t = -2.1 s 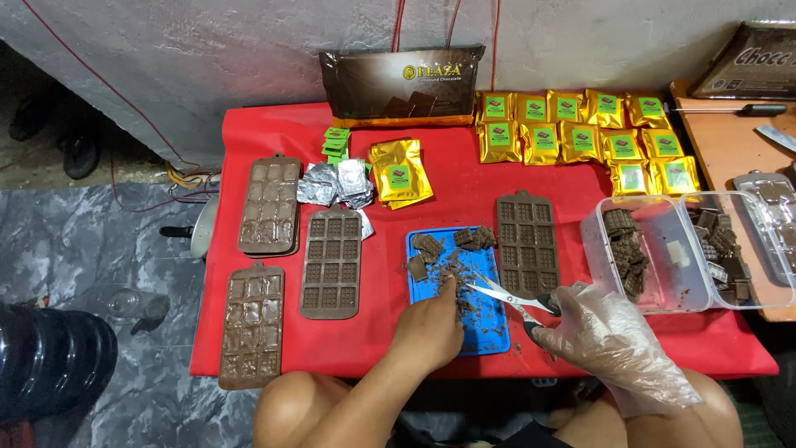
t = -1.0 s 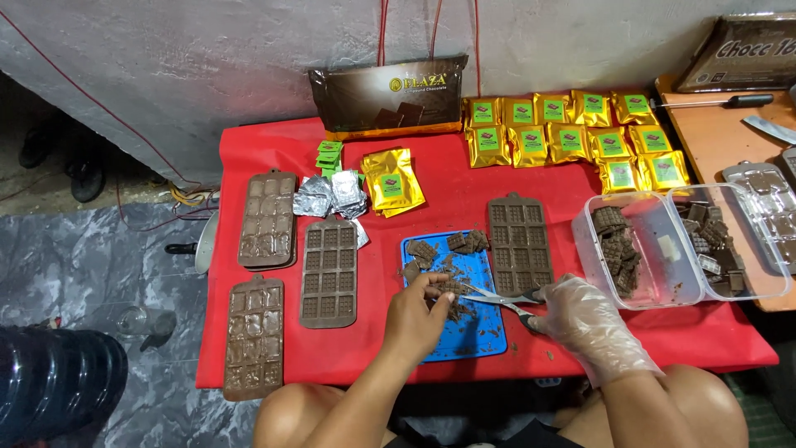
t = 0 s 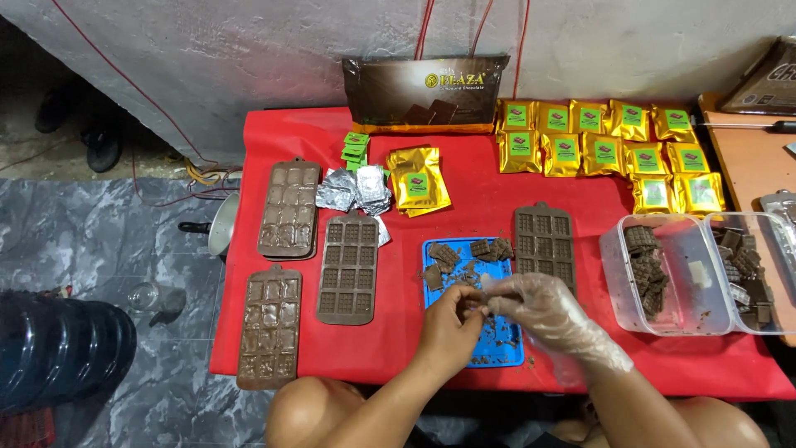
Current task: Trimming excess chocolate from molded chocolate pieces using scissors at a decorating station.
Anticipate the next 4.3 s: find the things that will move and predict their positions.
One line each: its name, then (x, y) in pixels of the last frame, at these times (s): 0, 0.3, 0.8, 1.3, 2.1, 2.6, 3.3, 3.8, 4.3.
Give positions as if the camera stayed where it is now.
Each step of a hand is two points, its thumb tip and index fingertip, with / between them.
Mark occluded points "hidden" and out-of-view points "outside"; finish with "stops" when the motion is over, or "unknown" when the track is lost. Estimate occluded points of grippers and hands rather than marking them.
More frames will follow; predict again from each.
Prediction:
black-handled scissors: (521, 315) (521, 316) hidden hidden hidden (521, 313) (529, 321) (525, 333) (521, 329)
small molded chocolate piece: (476, 300) (484, 246) hidden hidden hidden hidden hidden hidden hidden
small molded chocolate piece: (448, 255) (448, 255) (448, 255) (445, 255) (466, 284) (469, 291) (469, 296) (466, 291) (464, 290)
left hand: (485, 309)/(484, 298) (490, 342)/(480, 326) (486, 361)/(478, 335) (480, 353)/(469, 334) (466, 294)/(465, 290) (466, 295)/(467, 289) (471, 299)/(475, 296) (469, 294)/(473, 294) (464, 293)/(467, 292)
right hand: (488, 304)/(484, 293) (487, 245)/(480, 223) (464, 239)/(469, 231) (441, 268)/(456, 248) (481, 295)/(477, 296) (550, 345)/(559, 314) (555, 345)/(572, 339) (540, 356)/(553, 361) (537, 349)/(544, 354)

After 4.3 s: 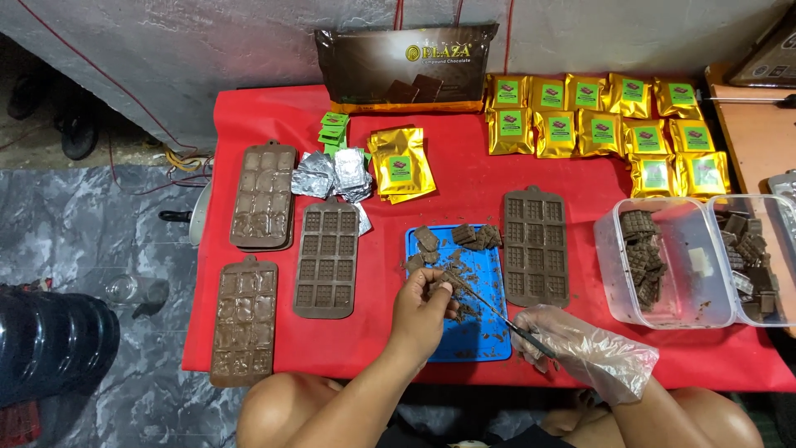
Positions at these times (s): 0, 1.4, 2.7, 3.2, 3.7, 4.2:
left hand: (446, 285)/(449, 284) (453, 290)/(453, 284) (456, 291)/(447, 279) (458, 292)/(447, 280) (459, 293)/(450, 282) (463, 295)/(452, 285)
right hand: (524, 344)/(531, 349) (538, 340)/(537, 348) (528, 345)/(540, 348) (535, 338)/(537, 346) (540, 335)/(538, 330) (543, 332)/(539, 338)

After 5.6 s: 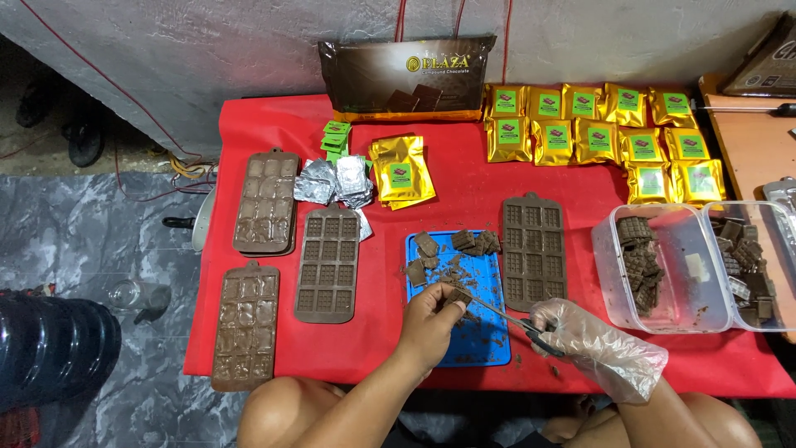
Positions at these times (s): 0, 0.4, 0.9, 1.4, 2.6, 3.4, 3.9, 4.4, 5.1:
left hand: (461, 304)/(459, 309) (462, 304)/(459, 310) (460, 299)/(451, 293) (463, 304)/(467, 304) (467, 302)/(469, 309) (472, 304)/(466, 308) (461, 300)/(468, 306) (463, 314)/(463, 329) (460, 304)/(465, 305)
right hand: (533, 341)/(545, 336) (541, 334)/(550, 335) (535, 331)/(546, 333) (548, 334)/(550, 328) (544, 334)/(548, 332) (537, 333)/(542, 335) (557, 333)/(558, 330) (543, 343)/(546, 340) (560, 340)/(549, 334)

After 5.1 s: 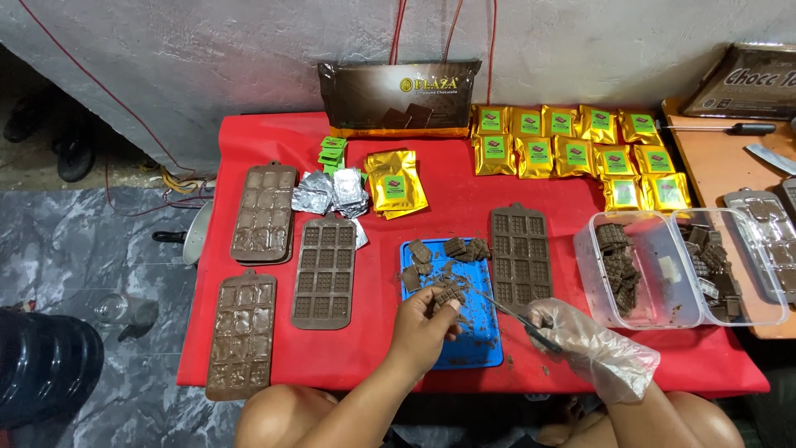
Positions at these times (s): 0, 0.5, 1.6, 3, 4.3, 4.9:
black-handled scissors: (519, 319) (515, 325) (512, 327) (513, 321) (490, 321) (490, 321)
small molded chocolate piece: (448, 295) (447, 308) (447, 308) (451, 307) (453, 254) hidden
left hand: (455, 303)/(459, 304) (445, 314)/(445, 326) (443, 314)/(439, 327) (454, 318)/(454, 319) (462, 316)/(442, 282) (473, 352)/(454, 318)
right hand: (549, 335)/(538, 332) (541, 340)/(547, 341) (531, 339)/(543, 340) (534, 343)/(544, 332) (452, 256)/(455, 255) (423, 234)/(430, 231)

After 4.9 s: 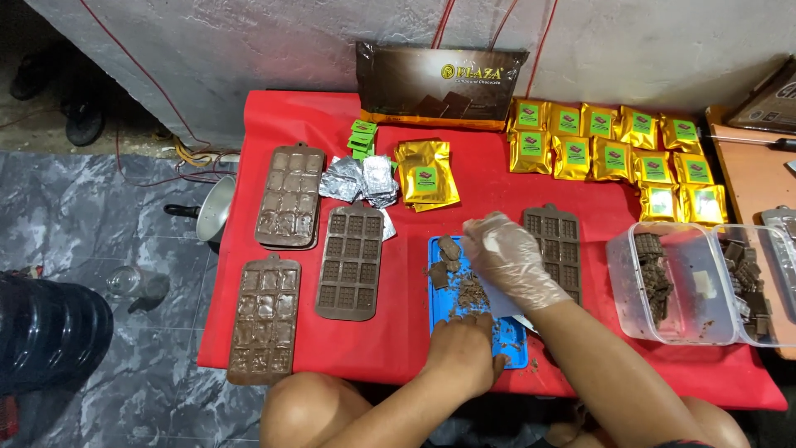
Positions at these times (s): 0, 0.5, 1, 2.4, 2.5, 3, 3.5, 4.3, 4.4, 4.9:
black-handled scissors: (524, 321) (524, 321) (524, 321) (563, 327) (558, 322) (553, 307) (557, 308) (564, 315) (571, 319) (568, 323)
small molded chocolate piece: (449, 248) (449, 243) (503, 297) (485, 313) (485, 318) (483, 316) (477, 297) (484, 301) stops
left hand: (504, 358)/(485, 322) (500, 351)/(479, 328) (494, 307)/(500, 303) (486, 327)/(492, 299) (483, 333)/(490, 305) (485, 353)/(511, 297) (482, 338)/(485, 287) (487, 306)/(484, 292) (489, 303)/(487, 290) (487, 302)/(478, 279)
right hand: (460, 234)/(465, 230) (443, 245)/(469, 259) (517, 291)/(518, 307) (581, 336)/(594, 338) (584, 342)/(591, 339) (564, 333)/(584, 317) (568, 337)/(597, 322) (582, 346)/(576, 317) (582, 351)/(590, 353) (608, 349)/(580, 316)

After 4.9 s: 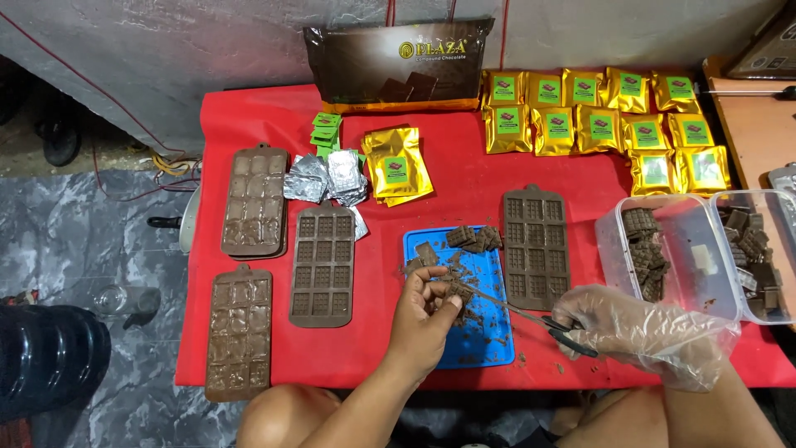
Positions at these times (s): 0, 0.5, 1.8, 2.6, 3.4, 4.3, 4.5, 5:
black-handled scissors: (537, 319) (533, 320) (526, 318) (542, 308) (524, 316) (521, 316) (520, 317) (546, 305)
left hand: (456, 299)/(446, 274) (459, 302)/(449, 278) (460, 305)/(448, 276) (457, 301)/(466, 287) (458, 298)/(446, 274) (461, 301)/(447, 277) (461, 300)/(444, 277) (460, 298)/(456, 274)
right hand: (586, 341)/(559, 305) (558, 343)/(570, 343) (551, 342)/(562, 342) (549, 331)/(569, 335) (542, 343)/(553, 342) (544, 344)/(553, 339) (544, 338)/(555, 337) (580, 328)/(564, 310)

